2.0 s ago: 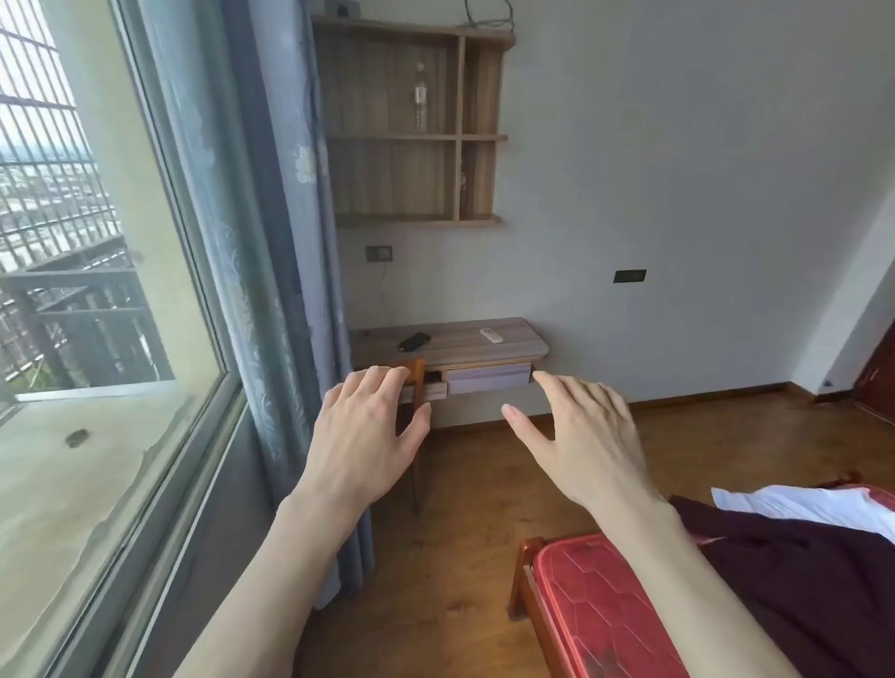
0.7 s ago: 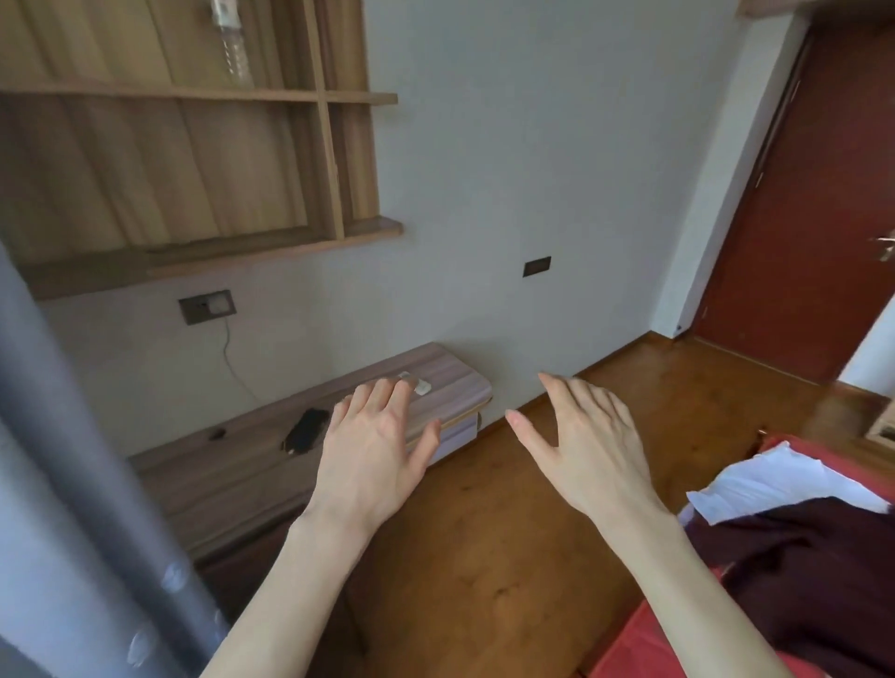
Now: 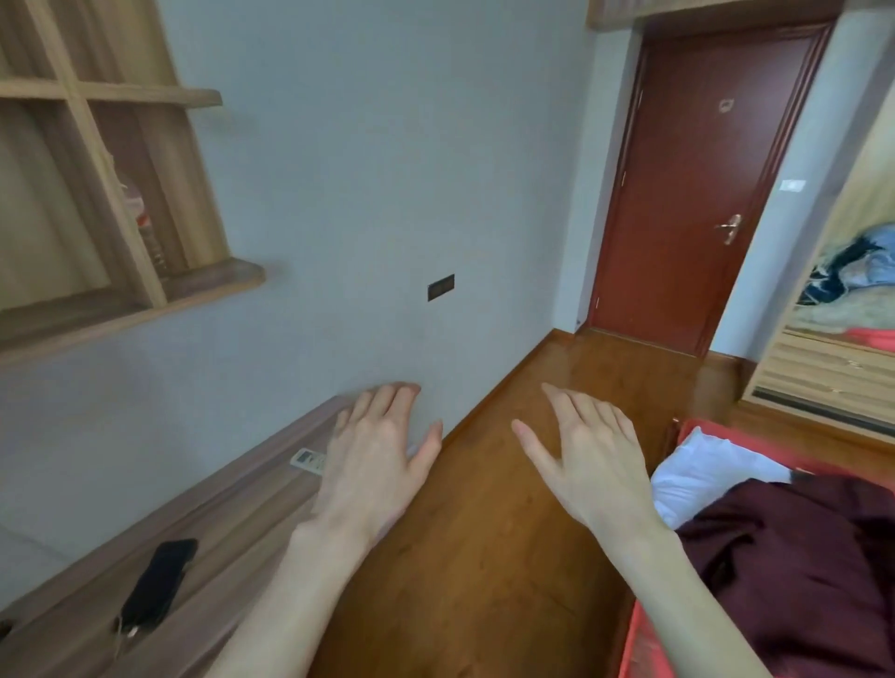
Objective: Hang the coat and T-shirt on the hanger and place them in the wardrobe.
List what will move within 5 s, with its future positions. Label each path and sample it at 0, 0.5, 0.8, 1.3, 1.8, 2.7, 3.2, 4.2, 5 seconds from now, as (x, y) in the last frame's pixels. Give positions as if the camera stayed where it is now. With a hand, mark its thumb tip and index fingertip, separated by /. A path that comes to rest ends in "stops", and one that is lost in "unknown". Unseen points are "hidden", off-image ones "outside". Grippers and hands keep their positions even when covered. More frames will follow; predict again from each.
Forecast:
left hand: (433, 419)/(418, 390) (498, 326)/(488, 313) (529, 305)/(522, 294) (560, 266)/(558, 261) (604, 252)/(603, 252) (665, 234)/(664, 228) (700, 218)/(702, 218) (804, 229)/(814, 225) outside
right hand: (522, 420)/(549, 391) (559, 337)/(585, 322) (573, 310)/(597, 303) (602, 273)/(620, 267) (641, 258)/(657, 258) (698, 230)/(717, 231) (721, 220)/(745, 223) (815, 233)/(840, 239) outside

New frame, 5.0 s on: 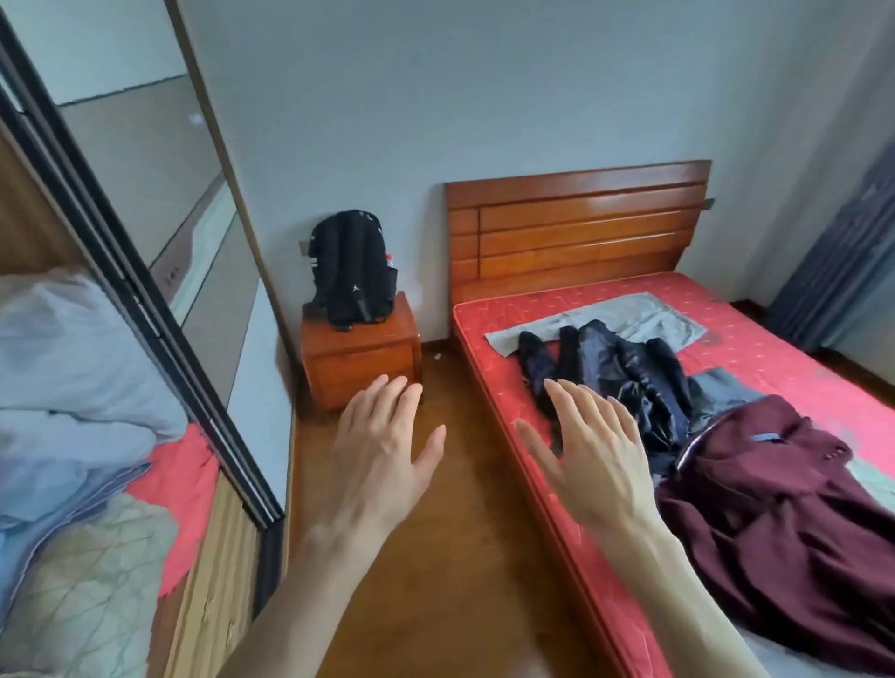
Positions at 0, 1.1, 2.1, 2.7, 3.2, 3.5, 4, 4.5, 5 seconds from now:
maroon coat with black lining: (783, 517) (783, 517) (783, 517) (783, 517) (783, 517) (772, 514) (766, 499) (822, 445) (852, 407)
left hand: (439, 422)/(414, 388) (579, 278)/(576, 266) (667, 322)/(675, 314) (684, 425)/(693, 417) (673, 499)/(689, 490) (656, 500)/(658, 505) (698, 482)/(695, 487) (818, 380)/(811, 383) outside
right hand: (524, 422)/(553, 387) (631, 299)/(665, 294) (718, 357)/(755, 364) (710, 464)/(743, 472) (685, 520)/(722, 524) (675, 543)/(708, 540) (728, 534)/(725, 538) (884, 437)/(883, 435) outside

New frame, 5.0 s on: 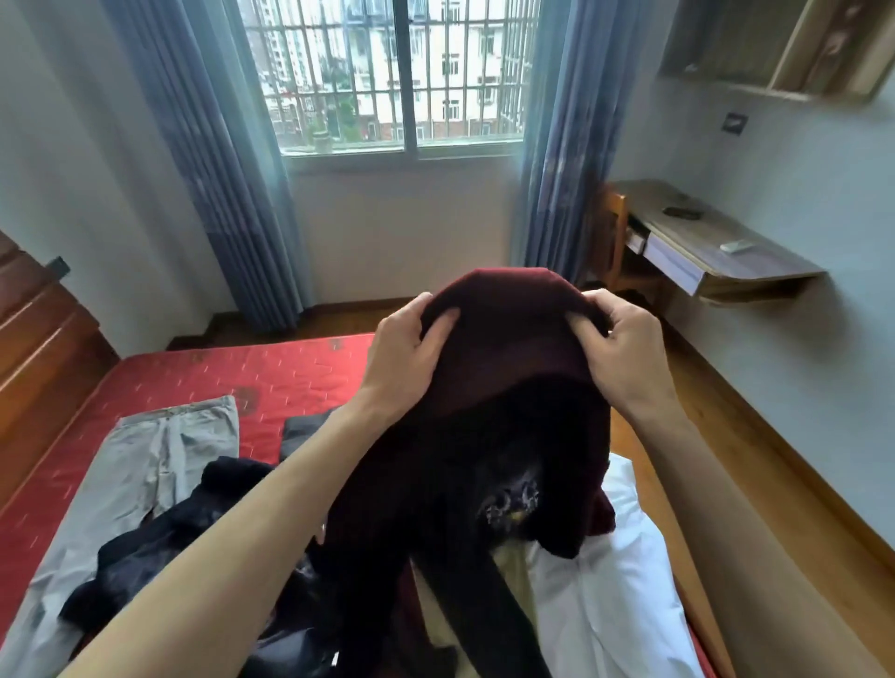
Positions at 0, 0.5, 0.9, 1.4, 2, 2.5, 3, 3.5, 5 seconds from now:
maroon coat with black lining: (482, 447) (468, 431) (441, 446) (419, 476) (422, 479) (472, 492) (510, 541) (530, 541) (428, 529)
left hand: (449, 309)/(453, 318) (454, 196)/(476, 190) (426, 203)/(447, 203) (380, 231)/(400, 230) (356, 268)/(375, 282) (378, 315)/(374, 332) (497, 436)/(515, 404) (524, 457)/(537, 414) (474, 431)/(455, 409)
right hand: (567, 304)/(559, 303) (557, 253)/(547, 255) (501, 403)/(497, 449) (463, 488)/(450, 471) (492, 448)/(480, 455) (527, 342)/(506, 351) (529, 331)/(525, 352) (556, 339)/(549, 359) (497, 378)/(463, 346)

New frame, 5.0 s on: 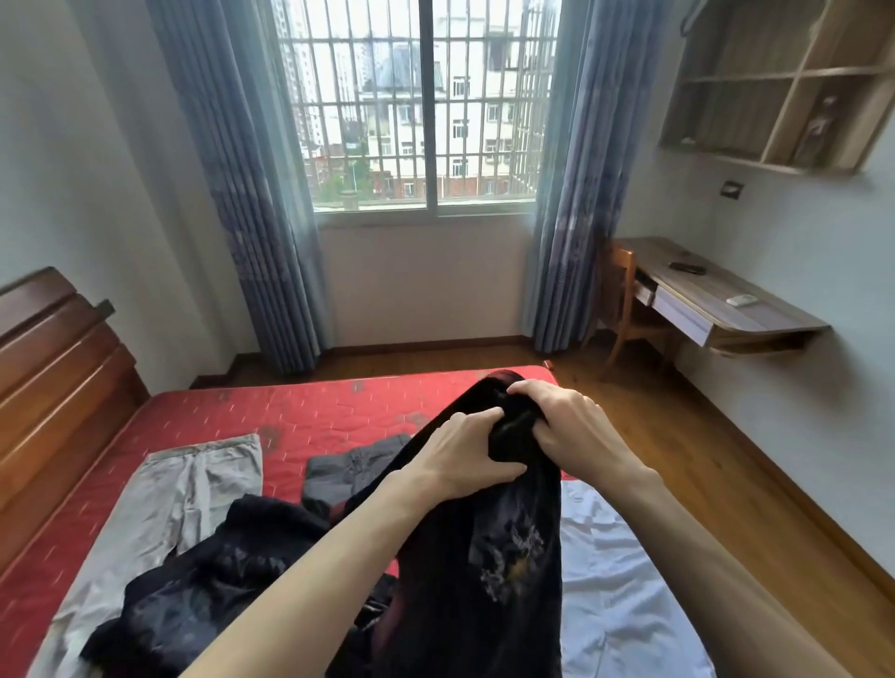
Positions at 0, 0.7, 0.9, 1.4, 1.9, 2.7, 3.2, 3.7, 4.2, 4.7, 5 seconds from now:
maroon coat with black lining: (475, 559) (532, 540) (549, 543) (589, 533) (625, 551) outside hidden hidden hidden hidden hidden
left hand: (523, 465)/(504, 445) (467, 459)/(465, 429) (470, 433)/(470, 409) (523, 376)/(514, 368) (590, 397)/(551, 397) outside/(887, 503) unknown
right hand: (542, 418)/(511, 389) (608, 396)/(587, 368) (645, 415)/(642, 394) (726, 409)/(711, 405) (792, 435)/(775, 444) outside unknown

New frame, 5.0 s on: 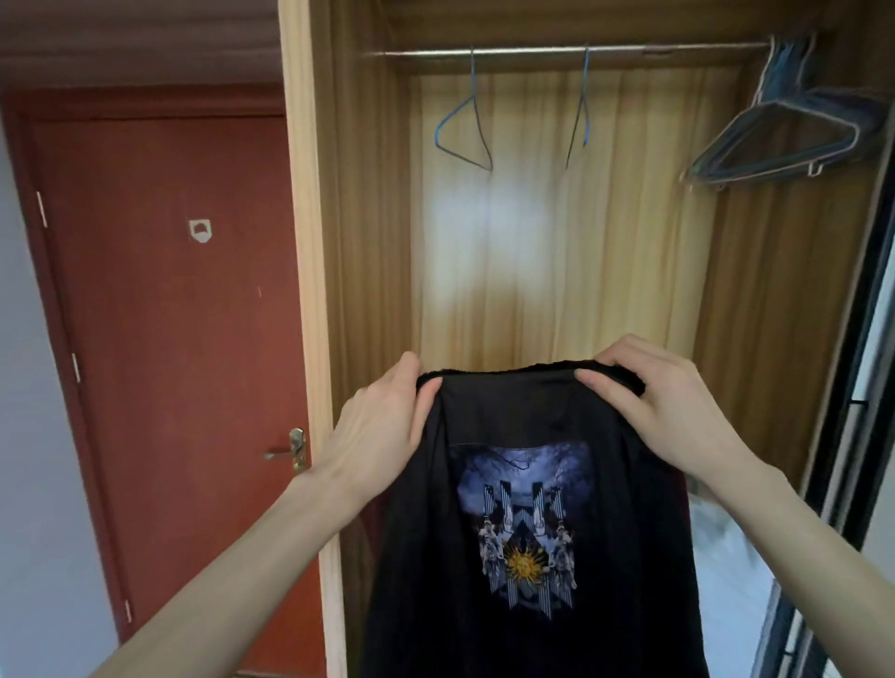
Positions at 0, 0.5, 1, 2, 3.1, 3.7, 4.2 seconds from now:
maroon coat with black lining: (524, 538) (537, 392) (478, 332) (423, 262) (426, 392) (396, 486) (395, 523)
blue wire hanger: (466, 131) (466, 131) (466, 131) (469, 121) (535, 302) (532, 379) (486, 410)
left hand: (438, 380)/(417, 393) (473, 255)/(456, 274) (430, 193)/(421, 208) (429, 202)/(410, 211) (445, 257)/(424, 266) (397, 326)/(373, 342) (425, 348)/(398, 349)
right hand: (584, 375)/(593, 384) (585, 283)/(596, 302) (527, 230)/(538, 246) (466, 133)/(465, 134) (525, 249)/(525, 276) (514, 336)/(511, 358) (448, 359)/(455, 386)

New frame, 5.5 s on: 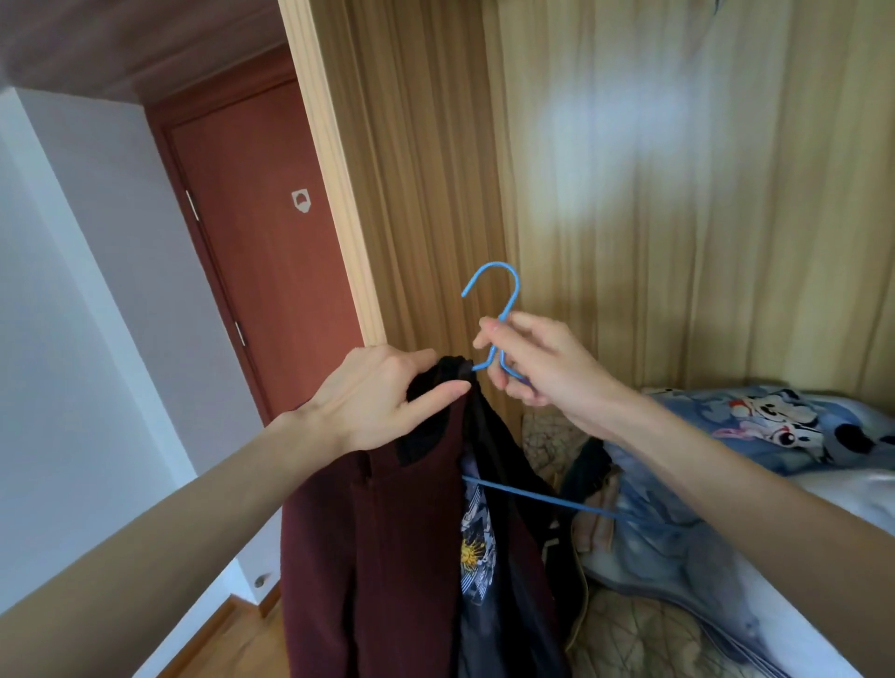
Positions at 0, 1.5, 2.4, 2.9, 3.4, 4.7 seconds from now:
maroon coat with black lining: (427, 538) (428, 567) (463, 526) (467, 531) (528, 535) (578, 564)
blue wire hanger: (506, 426) (405, 442) (443, 362) (449, 373) (501, 383) (556, 397)
left hand: (463, 382)/(407, 391) (368, 413)/(313, 433) (395, 330)/(344, 371) (405, 359)/(339, 384) (451, 369)/(447, 357) (467, 367)/(460, 394)
right hand: (483, 319)/(474, 350) (603, 391)/(584, 353) (575, 376)/(577, 316) (535, 354)/(540, 332) (594, 370)/(595, 340) (622, 353)/(625, 369)

